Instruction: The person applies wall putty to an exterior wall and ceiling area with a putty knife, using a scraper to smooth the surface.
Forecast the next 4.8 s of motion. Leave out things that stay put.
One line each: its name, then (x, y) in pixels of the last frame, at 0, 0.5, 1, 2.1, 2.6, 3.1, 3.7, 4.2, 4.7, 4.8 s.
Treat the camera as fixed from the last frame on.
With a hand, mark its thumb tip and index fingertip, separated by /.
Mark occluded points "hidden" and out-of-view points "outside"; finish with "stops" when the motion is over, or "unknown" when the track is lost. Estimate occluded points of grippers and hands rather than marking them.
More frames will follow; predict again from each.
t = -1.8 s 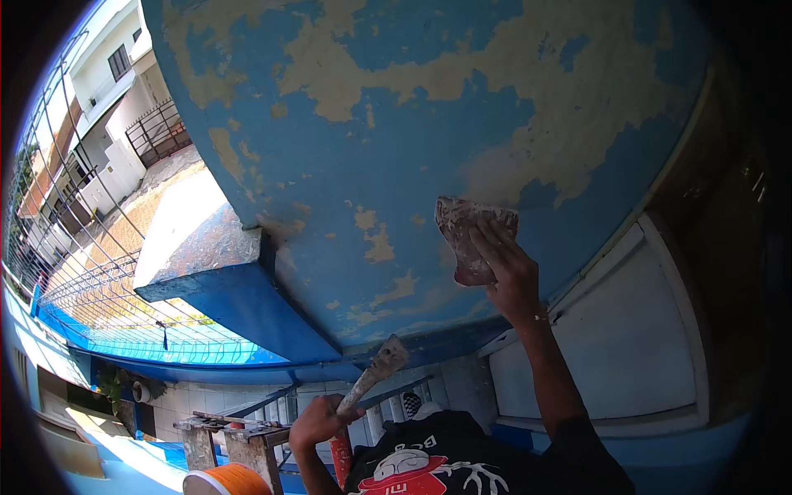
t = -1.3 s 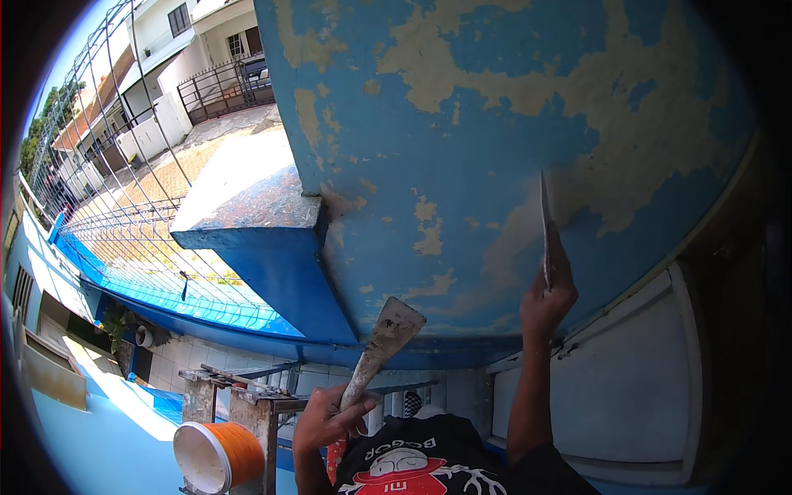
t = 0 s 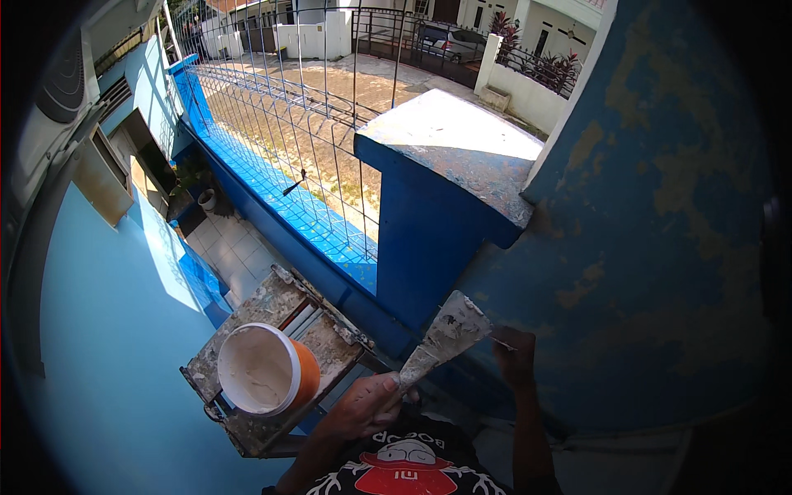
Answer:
red plastic putty spreader: (499, 342) (428, 303) (361, 327) (288, 355) (302, 363) stops
metal putty knife: (436, 346) (195, 359) (211, 322) (348, 52) (429, 61) (375, 28) (587, 264) (594, 327) (496, 319) (477, 321)
orange putty tub: (269, 370) (269, 370) (269, 370) (398, 152) (473, 136) (478, 133) (478, 133) (483, 130) (454, 258) (439, 268)
left hand: (391, 376)/(415, 398) (239, 453)/(245, 443) (225, 369)/(236, 368) (337, 105)/(315, 126) (436, 94)/(418, 104) (361, 55)/(380, 99) (477, 267)/(424, 183) (503, 163)/(447, 89) (464, 283)/(435, 196) (450, 285)/(421, 213)
right hand: (493, 341)/(488, 331) (448, 314)/(452, 296) (398, 321)/(376, 277) (313, 367)/(314, 304) (462, 306)/(461, 291) (508, 286)/(515, 249) (583, 293)/(566, 281) (590, 355)/(575, 344) (493, 369)/(479, 356) (478, 367)/(463, 355)

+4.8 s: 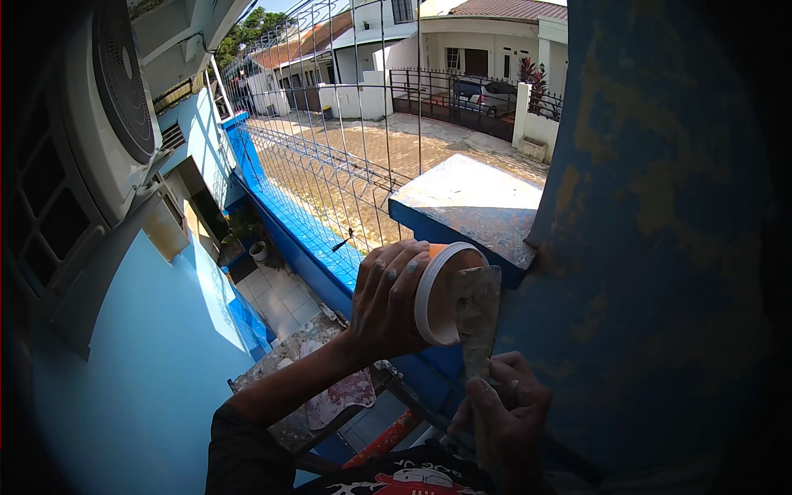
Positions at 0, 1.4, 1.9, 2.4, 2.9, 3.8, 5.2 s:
metal putty knife: (476, 343) (511, 320) (488, 313) (498, 328) (512, 332) (497, 329) (509, 325)
orange putty tub: (433, 293) (401, 348) (402, 336) (409, 332) (420, 328) (431, 345) (434, 332)
left hand: (458, 316)/(423, 256) (378, 381)/(461, 329) (388, 365)/(455, 323) (403, 366)/(457, 317) (406, 370)/(469, 312) (406, 382)/(479, 332) (417, 374)/(480, 312)
right hand: (476, 381)/(466, 373) (535, 322)/(524, 304) (515, 321)/(500, 300) (523, 341)/(512, 316) (538, 351)/(536, 318) (526, 336)/(499, 313) (530, 340)/(526, 313)

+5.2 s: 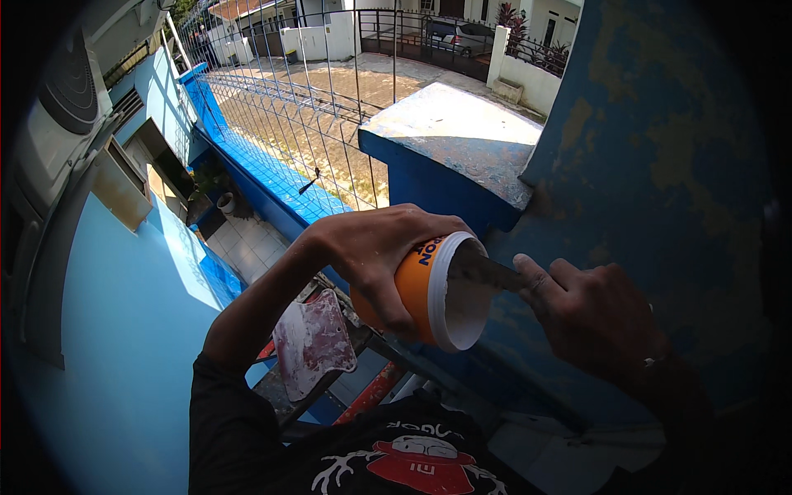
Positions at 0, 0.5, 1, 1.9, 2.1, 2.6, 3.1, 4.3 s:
metal putty knife: (510, 278) (508, 290) (504, 295) (520, 269) (511, 259) (498, 303) (547, 269) (490, 303)
orange putty tub: (423, 290) (443, 278) (449, 268) (446, 235) (453, 239) (431, 209) (409, 181) (471, 117)
left hand: (403, 340)/(474, 261) (425, 329)/(484, 240) (438, 309)/(483, 227) (457, 264)/(464, 210) (460, 263)/(471, 218) unknown
right hand: (535, 297)/(529, 264) (529, 312)/(531, 280) (523, 309)/(521, 292) (536, 284)/(528, 267) (531, 283)/(536, 253) (512, 308)/(500, 313) (575, 288)/(556, 315) (502, 334)/(482, 329)

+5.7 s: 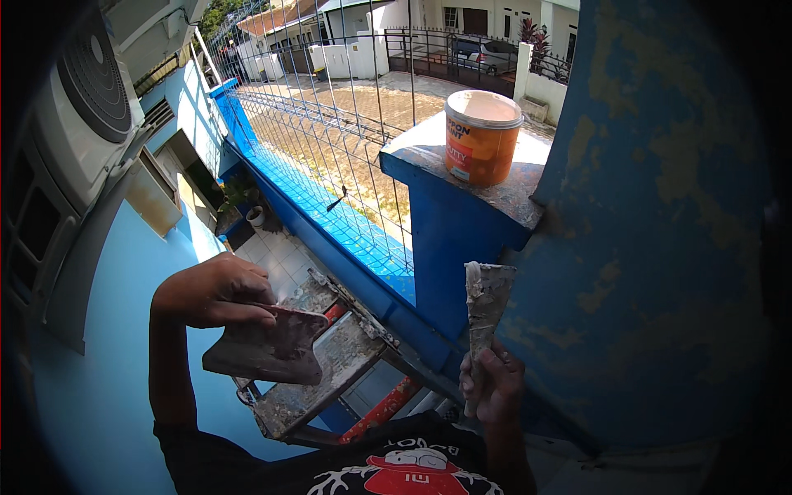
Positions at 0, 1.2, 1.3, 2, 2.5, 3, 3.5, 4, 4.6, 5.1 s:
red plastic putty spreader: (270, 345) (444, 373) (445, 375) (375, 307) (454, 308) (529, 314) (652, 389) (721, 391) (710, 412) (677, 352)
metal putty knife: (483, 327) (499, 372) (505, 371) (518, 265) (469, 242) (465, 226) (601, 337) (571, 304) (576, 318) (582, 326)
left hand: (269, 321)/(263, 314) (423, 369)/(449, 354) (425, 369)/(454, 353) (340, 314)/(373, 294) (403, 318)/(440, 308) (478, 348)/(474, 309) (590, 422)/(592, 374) (577, 368)/(570, 352) (573, 380)/(568, 373) (574, 380)/(571, 382)
right hand: (487, 349)/(473, 348) (513, 372)/(514, 356) (521, 373)/(520, 359) (518, 293)/(514, 274) (472, 309)/(487, 289) (498, 409)/(514, 363) (627, 419)/(642, 408) (712, 394)/(717, 389) (698, 414)/(706, 405) (655, 369)/(671, 347)

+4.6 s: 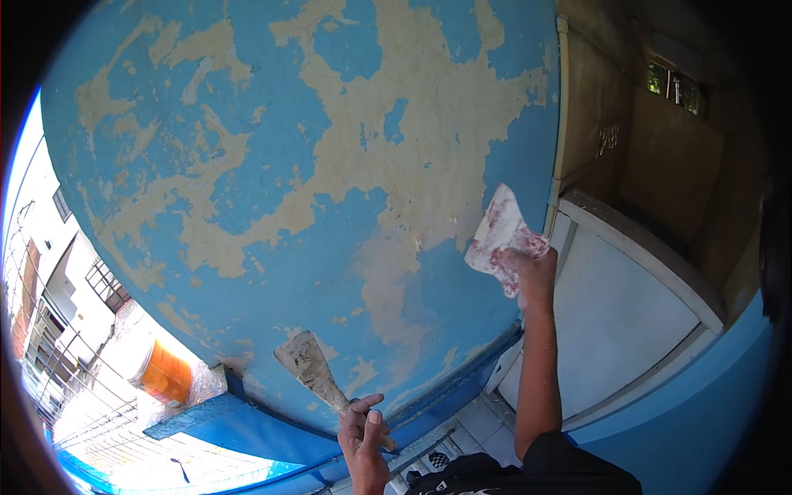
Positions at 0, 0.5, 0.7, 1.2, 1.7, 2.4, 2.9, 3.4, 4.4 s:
red plastic putty spreader: (505, 239) (407, 287) (481, 241) (500, 240) (521, 225) (470, 209) (517, 199) (468, 293) (455, 284)
metal putty knife: (322, 382) (334, 377) (342, 380) (343, 378) (349, 378) (340, 373) (336, 374) (337, 380) (347, 380)
left hand: (373, 408)/(376, 401) (378, 403)/(386, 400) (387, 409)/(395, 406) (384, 403)/(395, 405) (389, 406)/(401, 410) (382, 413)/(390, 416) (372, 413)/(389, 416) (365, 415)/(384, 421) (372, 412)/(392, 421)
right hand: (503, 251)/(500, 237) (425, 303)/(410, 282) (482, 259)/(473, 232) (501, 261)/(494, 236) (515, 243)/(515, 227) (472, 250)/(464, 219) (520, 216)/(510, 193) (478, 310)/(459, 299) (473, 295)/(461, 273)

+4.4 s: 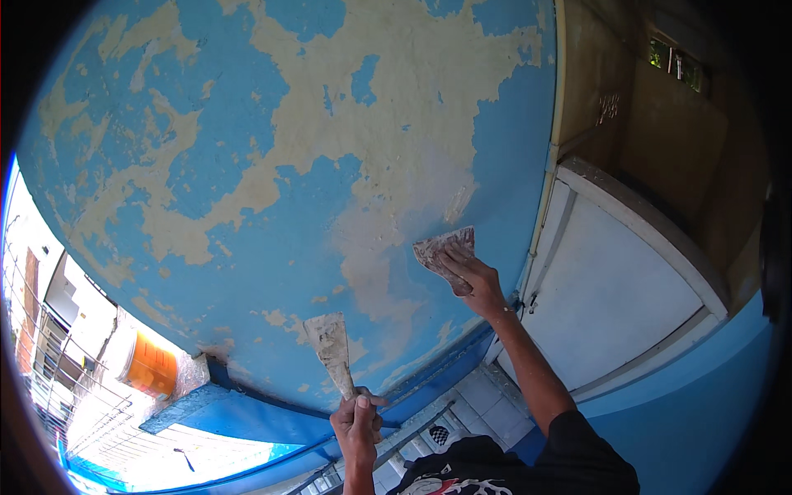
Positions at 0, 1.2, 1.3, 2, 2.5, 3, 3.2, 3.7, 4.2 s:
red plastic putty spreader: (448, 256) (495, 213) (486, 187) (431, 259) (447, 234) (424, 266) (509, 186) (411, 262) (435, 250)
metal putty knife: (335, 361) (362, 364) (364, 367) (350, 365) (314, 372) (253, 342) (246, 342) (268, 348) (263, 351)
left hand: (361, 395)/(383, 403) (384, 403)/(403, 408) (386, 406)/(404, 411) (374, 398)/(394, 404) (359, 414)/(370, 412) (319, 375)/(313, 365) (311, 375)/(308, 367) (321, 387)/(326, 374) (321, 390)/(328, 376)
right hand: (468, 268)/(454, 245) (494, 238)/(488, 215) (492, 226)/(483, 201) (451, 269)/(439, 249) (460, 253)/(452, 231) (447, 272)/(436, 250) (499, 210)/(502, 194) (431, 279)/(408, 251) (452, 266)/(422, 253)

